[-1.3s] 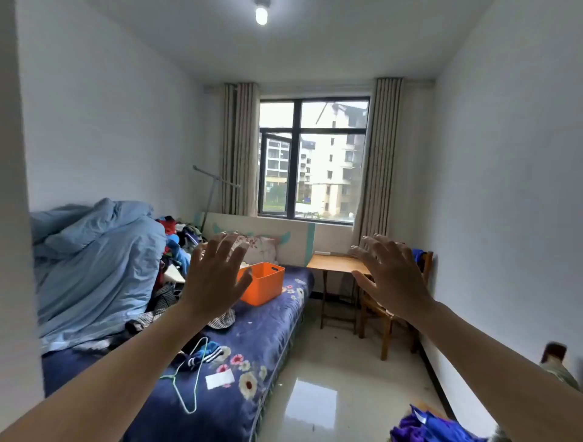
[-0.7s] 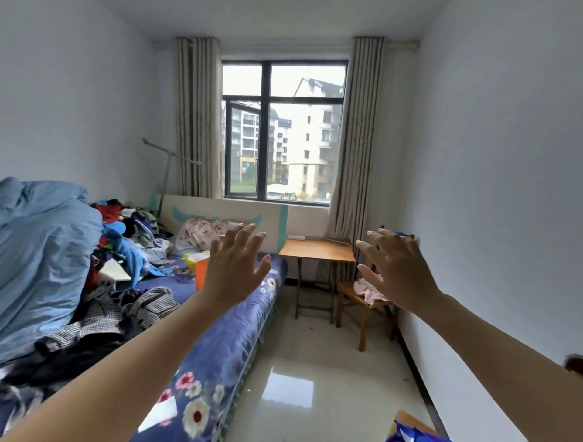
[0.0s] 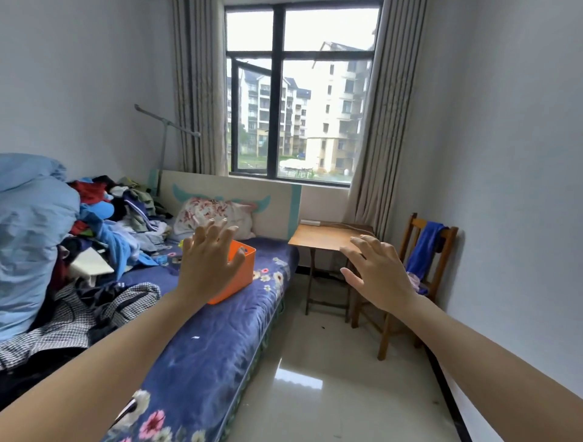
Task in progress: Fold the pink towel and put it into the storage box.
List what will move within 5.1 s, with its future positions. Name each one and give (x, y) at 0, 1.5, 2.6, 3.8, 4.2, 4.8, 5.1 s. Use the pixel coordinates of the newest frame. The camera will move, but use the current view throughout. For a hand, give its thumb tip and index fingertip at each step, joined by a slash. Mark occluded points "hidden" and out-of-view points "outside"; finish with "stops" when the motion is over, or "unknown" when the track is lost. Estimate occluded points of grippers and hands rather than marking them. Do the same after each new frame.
pink towel with striped edges: (414, 283) (414, 283) (414, 283) (414, 283) (414, 283) (398, 291) (398, 289)
left hand: (241, 250)/(232, 238) (336, 214)/(334, 209) (384, 245)/(382, 245) (387, 269)/(386, 270) (383, 281)/(384, 278) (383, 284)/(390, 281) (382, 282)/(385, 283)
right hand: (344, 271)/(348, 250) (391, 225)/(394, 221) (421, 247)/(422, 244) (418, 277)/(418, 276) (418, 290)/(420, 288) (416, 307)/(415, 303) (418, 306)/(418, 301)

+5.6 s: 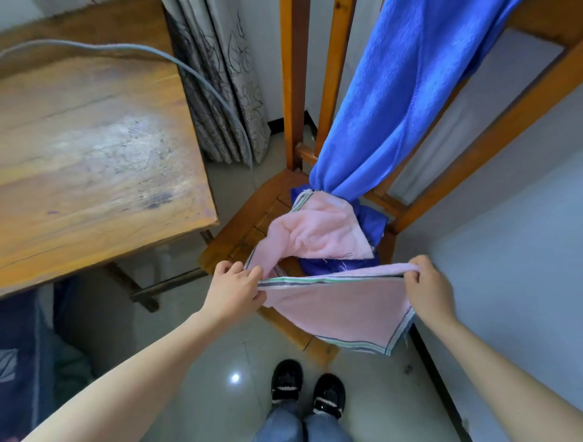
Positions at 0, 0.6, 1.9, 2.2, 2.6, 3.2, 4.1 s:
pink towel with striped edges: (332, 287) (352, 265) (288, 308) (288, 269) (292, 268) (287, 283) (255, 304)
left hand: (265, 282)/(259, 276) (221, 298)/(224, 301) (150, 271)/(170, 272) (181, 263)/(200, 257) (193, 257)/(211, 258) (187, 289)/(195, 284) (173, 407)/(186, 382)
right hand: (413, 270)/(409, 271) (554, 182)/(538, 169) (411, 223)/(399, 217) (344, 204)/(354, 177) (266, 349)/(270, 295) (234, 389)/(234, 383) (181, 409)/(188, 409)

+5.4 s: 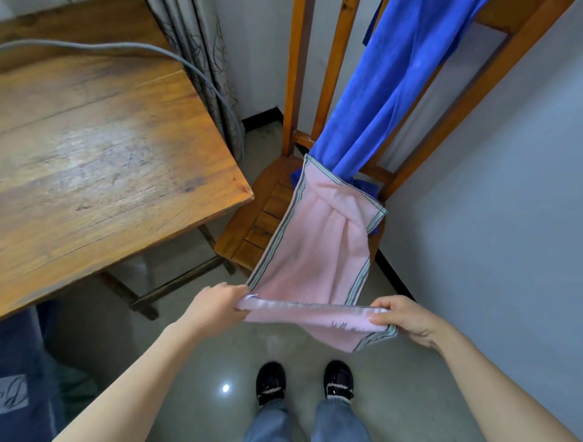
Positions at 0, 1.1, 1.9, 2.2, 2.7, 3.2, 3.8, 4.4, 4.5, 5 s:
pink towel with striped edges: (319, 264) (327, 248) (328, 250) (326, 247) (327, 247) (343, 223) (345, 221) (337, 224) stops
left hand: (250, 302)/(243, 303) (303, 253)/(298, 225) (293, 236)/(277, 216) (280, 234)/(259, 217) (276, 230)/(278, 237) (287, 183)/(298, 187) (308, 159)/(311, 163) (316, 157)/(318, 157) (316, 156)/(316, 156) (314, 166)/(313, 167)
right hand: (369, 325)/(370, 322) (384, 225)/(392, 223) (395, 214)/(411, 206) (363, 251)/(366, 237) (363, 251)/(365, 252) (413, 214)/(415, 214) (411, 202)/(416, 200) (396, 196)/(391, 196) (399, 197)/(394, 200) (399, 200)/(396, 202)

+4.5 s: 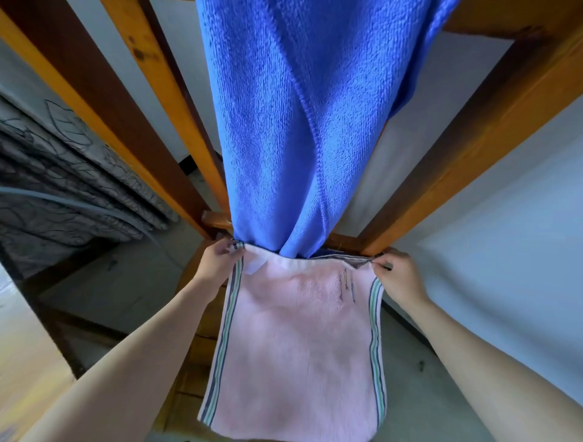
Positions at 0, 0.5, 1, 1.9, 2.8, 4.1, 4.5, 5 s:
pink towel with striped edges: (299, 342) (297, 343) (299, 349) (297, 358) outside (273, 434) (277, 404) (282, 387)
left hand: (243, 243)/(245, 239) (245, 257)/(246, 255) (266, 262)/(260, 259) (230, 275)/(238, 271) outside (120, 430)/(127, 407) outside outside
right hand: (377, 265)/(372, 270) (378, 270)/(374, 273) (396, 274)/(391, 272) (405, 293)/(396, 270) (456, 330)/(431, 320) (357, 289)/(369, 292) (383, 331)/(381, 328) (380, 393)/(384, 363)

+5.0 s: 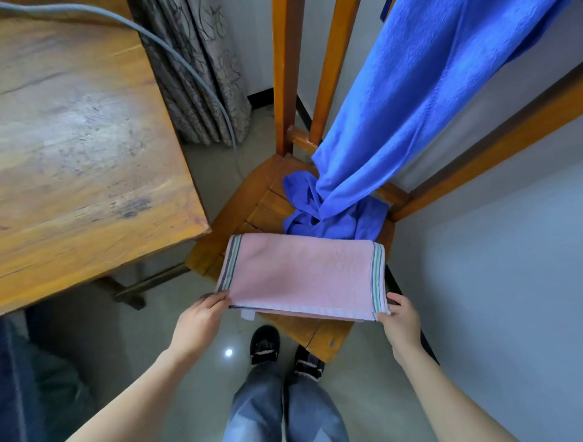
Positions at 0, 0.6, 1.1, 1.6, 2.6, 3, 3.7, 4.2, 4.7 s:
pink towel with striped edges: (304, 276) (303, 278) (305, 280) (314, 283) (282, 289) (276, 292) (275, 295) (279, 304) (278, 312)
left hand: (214, 318)/(223, 312) (231, 295)/(225, 282) (234, 299)/(234, 300) (237, 311)/(238, 311) (225, 277)/(245, 282) (244, 280)/(235, 270) (253, 267)/(260, 254) (255, 281)/(253, 273) (252, 310)/(258, 296)
right hand: (377, 310)/(386, 295) (366, 306)/(369, 297) (368, 302)/(391, 298) (387, 301)/(390, 309) (260, 309)/(263, 308) (276, 307)/(277, 296) (293, 297)/(288, 265) (298, 274)/(292, 246) (312, 303)/(297, 259)

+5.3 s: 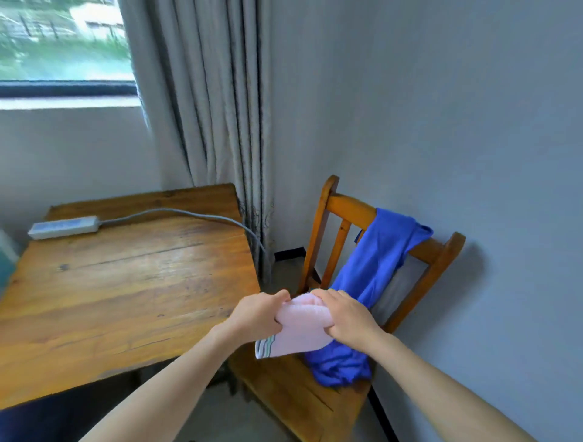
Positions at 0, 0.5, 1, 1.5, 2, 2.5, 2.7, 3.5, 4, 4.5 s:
pink towel with striped edges: (297, 328) (241, 341) outside hidden hidden hidden hidden hidden hidden hidden
left hand: (287, 317)/(293, 297) (215, 330)/(213, 306) outside unknown
right hand: (328, 319)/(313, 289) (265, 306)/(238, 283) outside unknown

